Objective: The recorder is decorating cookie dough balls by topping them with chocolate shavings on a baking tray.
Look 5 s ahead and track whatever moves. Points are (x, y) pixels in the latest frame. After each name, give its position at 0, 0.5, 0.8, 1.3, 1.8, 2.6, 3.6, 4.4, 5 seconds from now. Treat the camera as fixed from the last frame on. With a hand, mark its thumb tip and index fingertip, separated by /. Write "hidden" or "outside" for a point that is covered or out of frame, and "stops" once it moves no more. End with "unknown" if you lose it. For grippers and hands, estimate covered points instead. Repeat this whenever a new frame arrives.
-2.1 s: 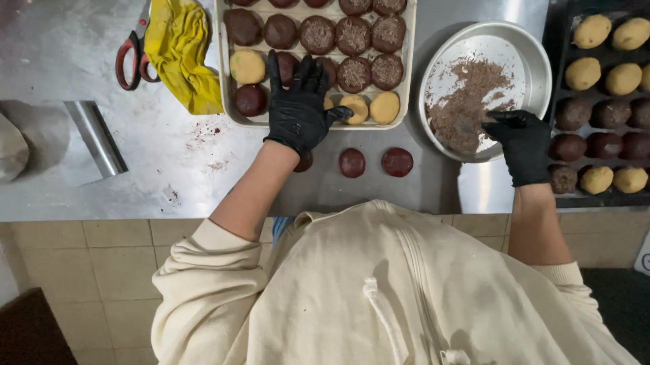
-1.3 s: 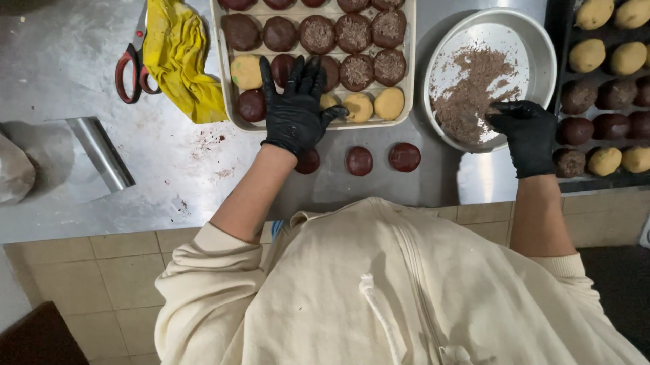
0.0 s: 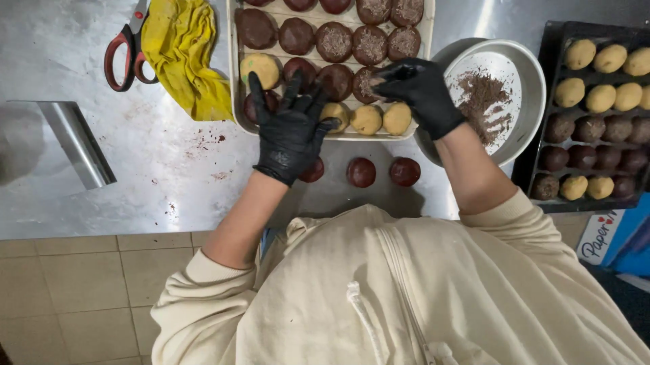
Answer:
left hand: (329, 122)/(323, 90) (334, 119)/(331, 88) (336, 117)/(333, 87) (340, 120)/(331, 89) (342, 122)/(336, 90) (339, 108)/(338, 83) (335, 108)/(333, 86) (274, 112)/(277, 88) (264, 107)/(262, 83)
right hand: (380, 85)/(379, 77) (341, 96)/(336, 77) (350, 90)/(338, 73) (355, 81)/(345, 67) (357, 83)/(348, 68) (361, 83)/(349, 67) (349, 82)/(345, 75) (358, 82)/(342, 72) (468, 90)/(467, 79)

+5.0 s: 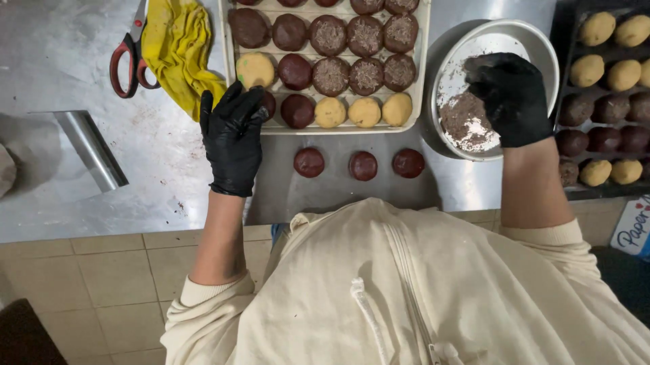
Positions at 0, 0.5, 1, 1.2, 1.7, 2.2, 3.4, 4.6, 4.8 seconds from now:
left hand: (264, 116)/(261, 93) (310, 80)/(299, 23) (315, 71)/(298, 20) (315, 69)/(298, 17) (317, 75)/(302, 23) (302, 81)/(289, 22) (282, 80)/(252, 21) (246, 103)/(241, 75) (280, 114)/(270, 80)
right hand: (472, 87)/(470, 75) (507, 110)/(511, 99) (505, 115)/(507, 106) (505, 116)/(509, 105) (503, 116)/(507, 106) (502, 119)/(503, 110) (508, 117)/(508, 110) (494, 113)/(497, 111) (498, 114)/(502, 111)

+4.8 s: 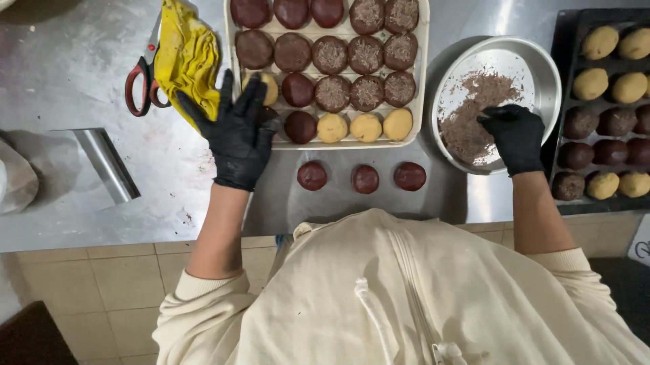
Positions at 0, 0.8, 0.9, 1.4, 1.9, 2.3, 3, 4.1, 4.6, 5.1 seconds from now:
left hand: (272, 115)/(263, 85) (290, 99)/(280, 65) (276, 95)/(261, 64) (281, 102)/(273, 71) (287, 95)/(289, 61) (291, 93)/(289, 71) (290, 97)/(292, 76) (256, 103)/(263, 83) (234, 128)/(251, 109) (261, 145)/(270, 131)
right hand: (483, 122)/(487, 120) (501, 105)/(498, 98) (487, 92)/(482, 84) (311, 62)/(310, 53) (300, 64)/(282, 53) (312, 60)/(294, 50) (308, 54)/(297, 43) (300, 48)/(301, 39) (376, 46)/(371, 29) (476, 149)/(490, 129)

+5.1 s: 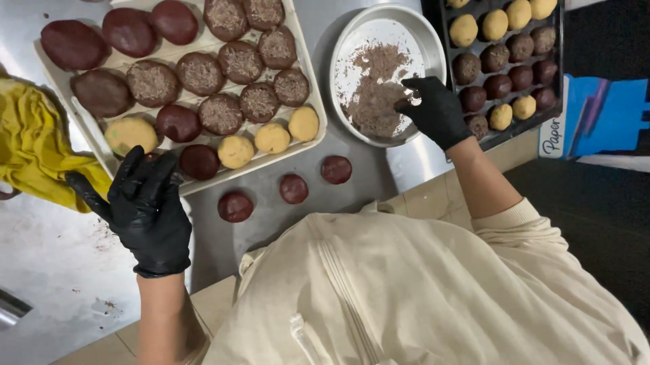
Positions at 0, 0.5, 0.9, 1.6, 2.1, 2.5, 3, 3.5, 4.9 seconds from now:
left hand: (171, 181)/(175, 164) (216, 167)/(223, 154) (202, 178)/(204, 162) (162, 177)/(168, 164) (141, 167)/(128, 146) (151, 151)/(107, 128) (151, 149)/(122, 122) (148, 140)/(122, 121) (133, 128)/(131, 117)
right hand: (396, 108)/(403, 84) (366, 121)/(348, 92) (358, 121)/(346, 109) (372, 107)/(372, 99) (387, 82)/(381, 73) (219, 91)/(207, 78) (125, 101)/(114, 98) (132, 109)/(92, 95) (109, 86)/(86, 76)

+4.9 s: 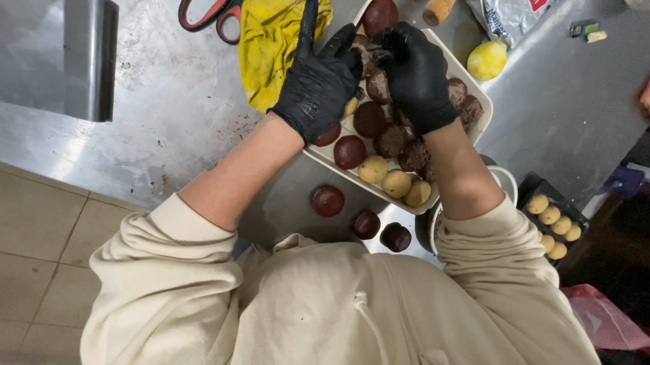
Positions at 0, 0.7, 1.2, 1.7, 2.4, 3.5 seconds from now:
round metal pan of chocolate shavings: (473, 213) (473, 213) (473, 213) (473, 213) (473, 213) (460, 210)
left hand: (348, 81)/(347, 74) (332, 90)/(339, 73) (317, 98)/(326, 85) (339, 150)/(357, 142) (394, 247)/(407, 241) (401, 241)/(400, 235)
right hand: (378, 53)/(380, 37) (388, 61)/(388, 36) (520, 128)/(522, 115) (460, 217)/(456, 206) (441, 250)/(437, 243) (448, 271)/(448, 262)

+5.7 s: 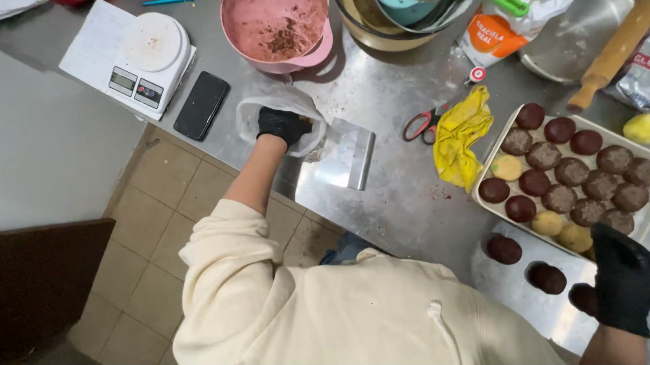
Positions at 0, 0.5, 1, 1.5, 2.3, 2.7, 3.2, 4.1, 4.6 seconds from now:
white plastic bag of chopped nuts: (281, 121) (274, 125) (281, 118) (348, 185) (407, 220) (411, 226) (409, 240) (426, 240) (439, 243)
left hand: (305, 119)/(298, 100) (305, 124)/(297, 120) (311, 106)/(304, 94) (375, 202)/(378, 182) (403, 227)/(416, 223) (401, 244)/(406, 234) (402, 237)/(405, 228) (423, 229)/(428, 219) (427, 204)/(444, 230)
right hand: (572, 266)/(586, 226) (577, 261)/(580, 255) (602, 300)/(604, 292) (605, 318)/(606, 309) (604, 292)/(602, 281) (431, 250)/(421, 234) (424, 248)/(427, 242) (432, 239)/(439, 223) (437, 247)/(435, 223)

